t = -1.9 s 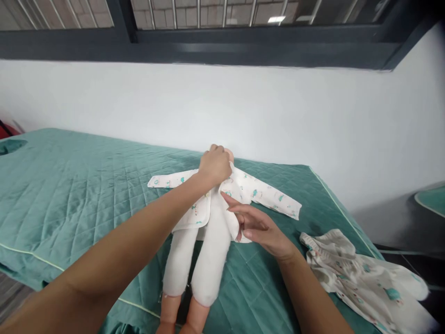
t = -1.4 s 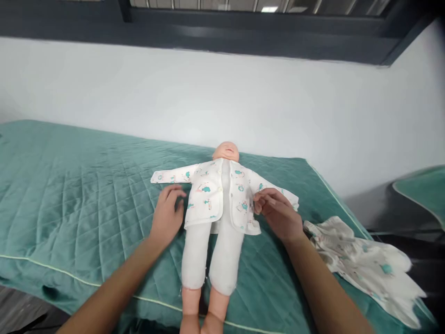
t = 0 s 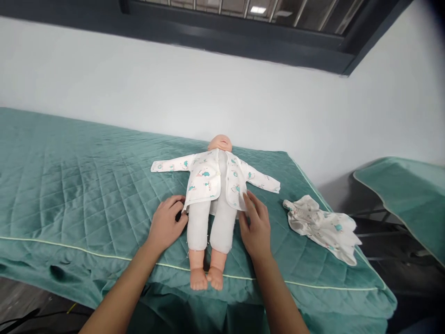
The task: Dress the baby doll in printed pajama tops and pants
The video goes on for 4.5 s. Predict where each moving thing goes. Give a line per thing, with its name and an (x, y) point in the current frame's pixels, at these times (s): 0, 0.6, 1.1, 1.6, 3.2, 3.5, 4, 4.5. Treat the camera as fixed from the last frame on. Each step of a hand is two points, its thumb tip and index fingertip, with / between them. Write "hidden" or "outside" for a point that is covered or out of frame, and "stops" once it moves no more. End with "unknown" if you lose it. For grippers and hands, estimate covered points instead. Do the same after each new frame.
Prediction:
white printed pajama top: (218, 179) (215, 177) (217, 178) (218, 180) (222, 168) (221, 166) (219, 168) (222, 163)
left hand: (182, 212)/(183, 215) (183, 210)/(182, 215) (185, 210)/(183, 216) (179, 198)/(182, 200) (165, 152)/(163, 150) (190, 151)/(189, 144) (212, 164)/(216, 156) (218, 191)/(223, 168)
right hand: (242, 211)/(241, 192) (230, 205)/(217, 193) (240, 213)/(239, 201) (253, 191)/(248, 188) (278, 169)/(287, 166) (243, 157)/(244, 155) (224, 146)/(224, 149) (226, 193)/(228, 180)

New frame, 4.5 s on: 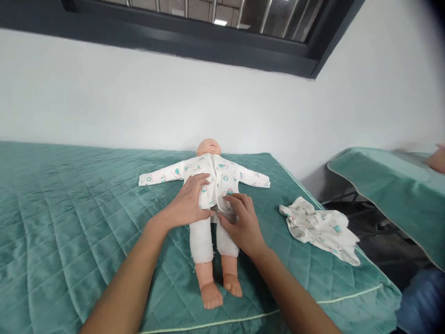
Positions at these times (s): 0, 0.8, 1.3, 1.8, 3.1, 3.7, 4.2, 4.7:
white printed pajama top: (213, 178) (182, 184) (234, 173) stops
white printed pajama pants: (322, 228) (322, 228) (328, 231) hidden outside (218, 324) (223, 300) (213, 270)
left hand: (212, 211)/(214, 184) (165, 188)/(162, 191) (164, 211)/(157, 205) (200, 240)/(209, 232) unknown
right hand: (221, 213)/(222, 198) (254, 198)/(258, 197) (291, 229)/(289, 218) unknown

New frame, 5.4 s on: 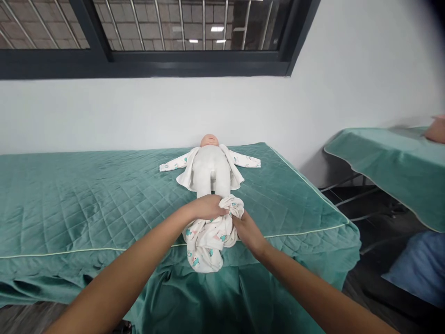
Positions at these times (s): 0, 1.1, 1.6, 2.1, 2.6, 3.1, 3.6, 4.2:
white printed pajama pants: (211, 234) (223, 209) (218, 186) (215, 188) stops
left hand: (231, 212)/(230, 210) (229, 179)/(226, 173) (219, 161)/(218, 158) (213, 164)/(209, 165) (212, 169)/(210, 169) (205, 160)/(207, 166) (213, 173)/(213, 173) (210, 168)/(211, 171)
right hand: (229, 211)/(227, 206) (235, 180)/(232, 180) (233, 166)/(233, 166) (209, 170)/(211, 166) (213, 164)/(215, 166) (208, 168)/(209, 169) (216, 158)/(215, 162) (211, 169)/(208, 168)

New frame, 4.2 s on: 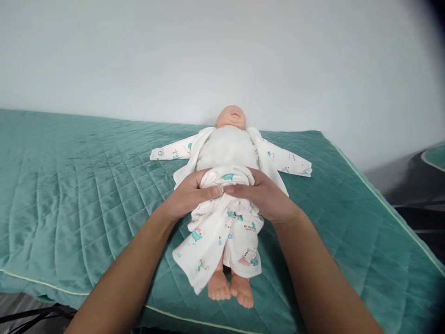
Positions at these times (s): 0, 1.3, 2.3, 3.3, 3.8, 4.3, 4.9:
white printed pajama pants: (222, 225) (236, 274) (224, 276) (222, 226) (221, 240) (225, 229) (227, 229)
baby doll: (228, 160) (243, 186) (232, 181) (230, 168) stops
left hand: (222, 188)/(223, 186) (217, 275)/(221, 250) (198, 285)/(196, 284) (197, 177)/(203, 174) (196, 184)/(202, 178) (194, 181)/(200, 177) (184, 167)/(191, 172)
right hand: (223, 190)/(218, 182) (223, 240)/(222, 224) (220, 245)/(224, 234) (228, 192)/(233, 196) (220, 220)/(213, 203) (227, 196)/(225, 195) (270, 157)/(263, 163)

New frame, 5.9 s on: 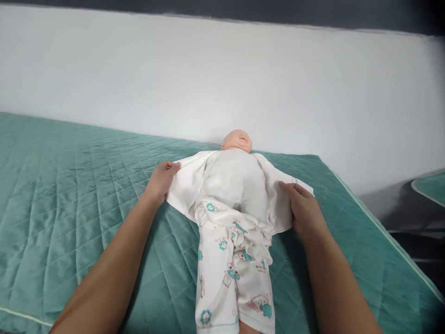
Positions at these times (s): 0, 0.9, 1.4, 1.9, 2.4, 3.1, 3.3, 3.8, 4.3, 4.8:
white printed pajama top: (273, 187) (272, 177) stops
white printed pajama pants: (233, 260) (233, 260) (233, 260) (233, 266) (234, 263) (234, 245) stops
left hand: (183, 163)/(179, 170) (204, 186)/(206, 187) (211, 188)/(207, 188) (213, 232)/(222, 221) (219, 223)/(228, 216) (211, 180)/(203, 184) (208, 176)/(200, 180) (209, 184)/(205, 189) (207, 196)/(204, 194) (208, 192)/(208, 190)
right hand: (279, 183)/(283, 192) (265, 198)/(266, 206) (259, 199)/(263, 209) (241, 241)/(243, 229) (243, 220)/(253, 227) (266, 196)/(265, 195) (273, 189)/(272, 187) (265, 192)/(266, 189) (265, 205)/(266, 202) (261, 209)/(260, 201)

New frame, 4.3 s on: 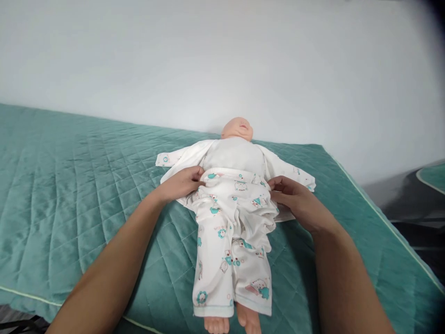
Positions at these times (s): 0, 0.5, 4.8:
left hand: (206, 185)/(203, 183) (207, 182)/(207, 180) (217, 186)/(224, 172)
right hand: (265, 194)/(267, 191) (261, 198)/(260, 190) (249, 197)/(255, 183)

